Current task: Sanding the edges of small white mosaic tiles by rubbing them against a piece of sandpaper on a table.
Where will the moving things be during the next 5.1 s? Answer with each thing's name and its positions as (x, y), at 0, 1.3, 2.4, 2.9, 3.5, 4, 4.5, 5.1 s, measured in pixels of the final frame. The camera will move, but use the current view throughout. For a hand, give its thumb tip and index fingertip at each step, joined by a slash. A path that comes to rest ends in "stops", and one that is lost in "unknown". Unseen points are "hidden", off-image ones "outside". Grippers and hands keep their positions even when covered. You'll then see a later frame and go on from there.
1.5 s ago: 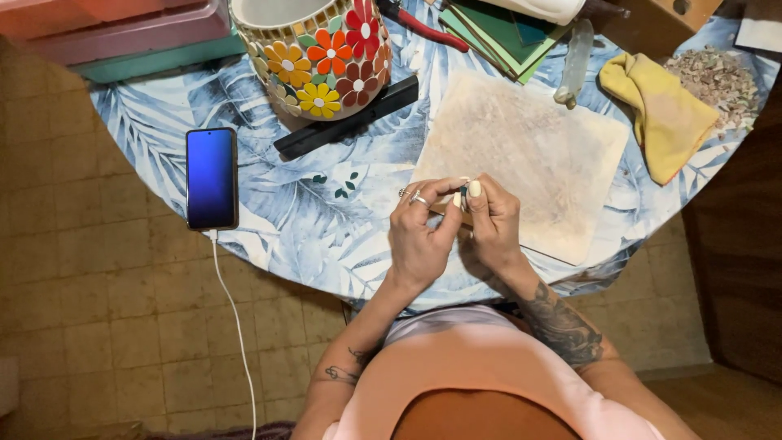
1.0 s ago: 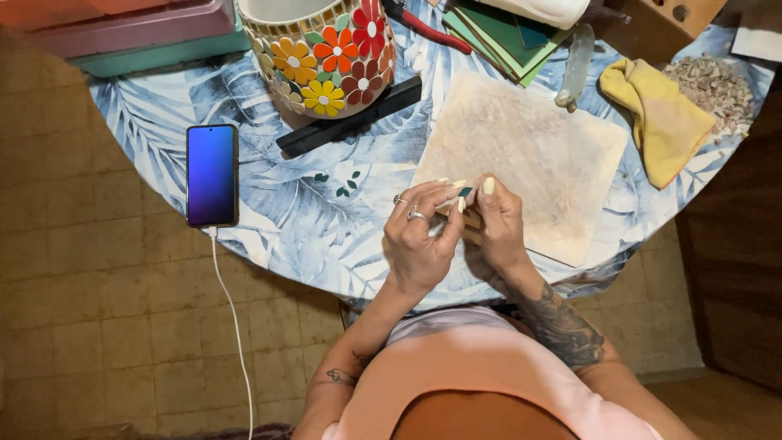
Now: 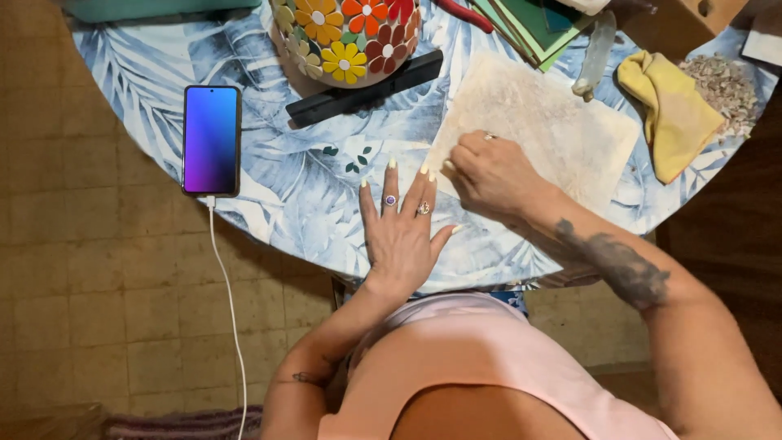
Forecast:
left hand: (456, 224)/(432, 181) (457, 227)/(433, 179) (458, 226)/(438, 178) (483, 217)/(492, 181) (480, 206)/(485, 181) (476, 206)/(484, 181) (479, 207)/(484, 183) (477, 211)/(475, 193)
right hand: (446, 169)/(461, 168) (501, 213)/(510, 215) (584, 199)/(603, 195) (494, 186)/(489, 213) (489, 187)/(487, 212) (490, 187)/(487, 210) (491, 186)/(489, 210) (484, 187)/(487, 214)

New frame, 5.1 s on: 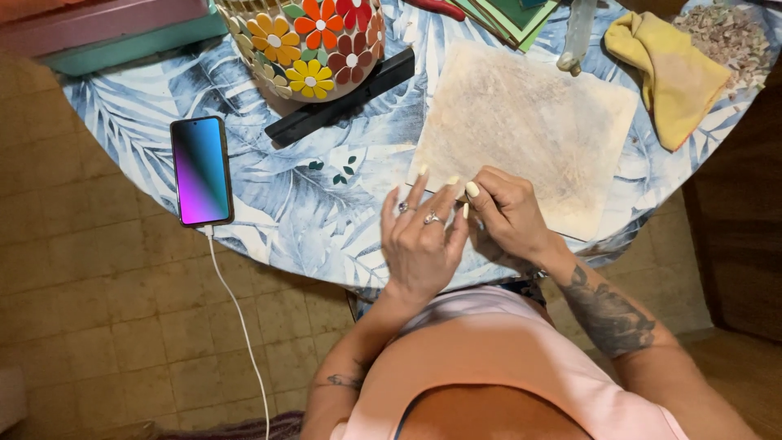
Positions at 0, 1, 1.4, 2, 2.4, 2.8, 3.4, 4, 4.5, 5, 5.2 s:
left hand: (463, 209)/(459, 191) (451, 230)/(417, 185) (448, 228)/(416, 184) (448, 230)/(416, 186) (455, 217)/(435, 181) (465, 206)/(472, 177) (467, 204)/(471, 187) (460, 210)/(457, 192) (451, 232)/(420, 189) stops
right hand: (468, 183)/(477, 209) (417, 163)/(430, 161) (604, 178)/(599, 162) (467, 215)/(477, 209) (537, 199)/(542, 197) (471, 190)/(480, 212) (474, 189)/(482, 215) (473, 188)/(488, 210) (440, 180)/(452, 179) (454, 197)/(461, 196) (454, 197)/(466, 196)

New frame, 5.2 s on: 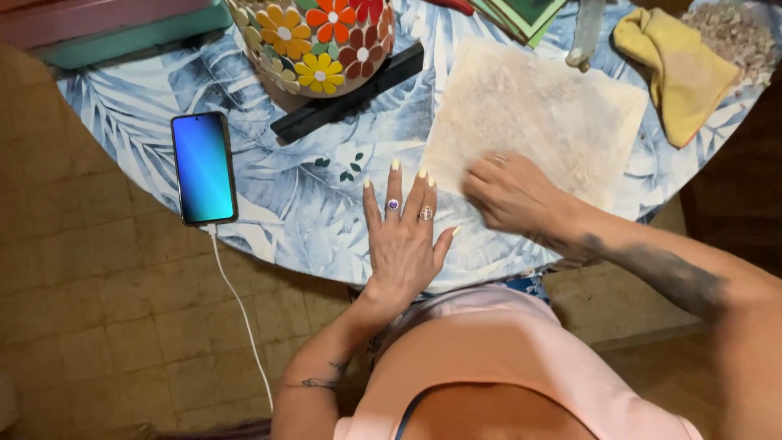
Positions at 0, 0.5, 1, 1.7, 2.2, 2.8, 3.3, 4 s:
left hand: (458, 227)/(433, 184) (453, 228)/(432, 183) (454, 227)/(433, 182) (452, 228)/(435, 181) (462, 209)/(454, 172) (478, 168)/(478, 167) (464, 168)/(466, 178) (446, 222)/(428, 183)
right hand: (463, 193)/(475, 192) (433, 184)/(444, 183) (471, 200)/(479, 201) (440, 191)/(449, 187) (524, 179)/(531, 173) (488, 175)/(482, 195) (477, 178)/(483, 202) (439, 189)/(446, 187)

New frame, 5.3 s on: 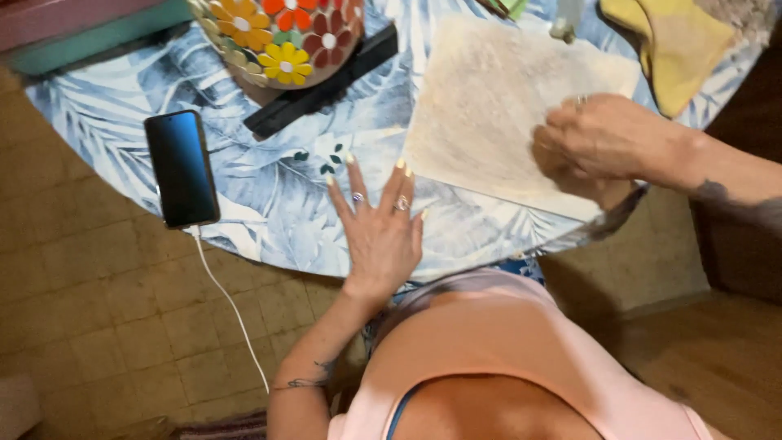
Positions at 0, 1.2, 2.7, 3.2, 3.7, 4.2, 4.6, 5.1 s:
left hand: (422, 214)/(409, 173) (426, 153)/(448, 150) (427, 161)/(445, 155) (447, 168)/(448, 157) (451, 173)/(449, 166) (430, 207)/(408, 172) (431, 207)/(407, 169) (453, 189)/(432, 146)
right hand: (559, 146)/(560, 140) (457, 168)/(445, 177) (458, 172)/(451, 181) (467, 151)/(463, 174) (468, 152)/(465, 177) (427, 161)/(438, 155) (492, 198)/(500, 189) (463, 154)/(468, 176)

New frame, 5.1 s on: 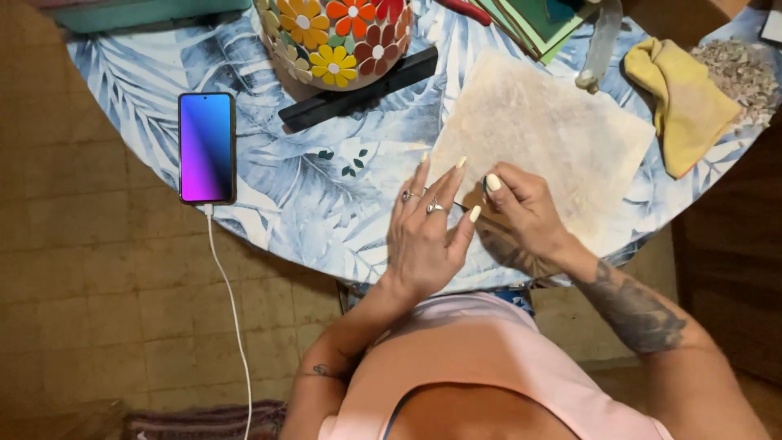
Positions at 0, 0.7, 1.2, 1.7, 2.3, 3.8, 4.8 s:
small dark green leaf-shaped tile: (485, 186) (472, 191) (415, 173) (366, 157) stops
small dark green leaf-shaped tile: (328, 155) (328, 155) (328, 155) (328, 155) (328, 155) (325, 158) (480, 190)
left hand: (474, 213)/(461, 170) (472, 214)/(475, 175) (349, 215)/(338, 184) (286, 178)/(280, 155) (299, 167)/(287, 153) (307, 162)/(301, 155) (474, 201)/(469, 190)
right hand: (487, 183)/(487, 203) (482, 186)/(474, 208) (375, 174)/(383, 169) (399, 153)/(405, 147) (364, 155)/(370, 142) (407, 177)/(410, 171) (485, 179)/(488, 207)

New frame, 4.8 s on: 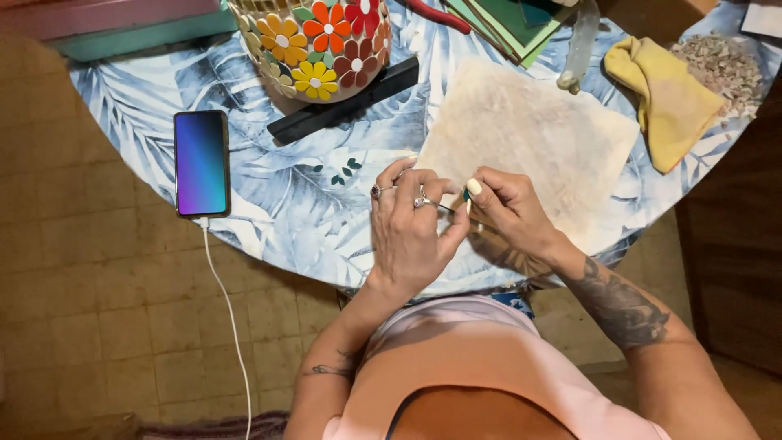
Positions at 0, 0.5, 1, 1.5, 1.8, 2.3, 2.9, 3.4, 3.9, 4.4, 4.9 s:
small dark green leaf-shaped tile: (467, 193) (467, 196) hidden hidden hidden hidden (489, 205) hidden hidden hidden hidden
left hand: (458, 205)/(451, 195) (457, 207)/(458, 195) (450, 233)/(434, 197) (454, 243)/(431, 199) (451, 240)/(432, 197) (468, 234)/(451, 195) (485, 219)/(489, 198) (467, 235)/(449, 203) (451, 240)/(426, 198) (449, 241)/(429, 198) (460, 231)/(446, 195)
right hand: (468, 183)/(473, 210) (469, 188)/(474, 214) (460, 183)/(461, 189) (487, 221)/(499, 219) (444, 192)/(455, 191) (517, 209)/(520, 212) (497, 199)/(495, 220) (492, 204)/(506, 213) (450, 205)/(461, 203) (443, 194)/(454, 192) (528, 195)/(534, 208)

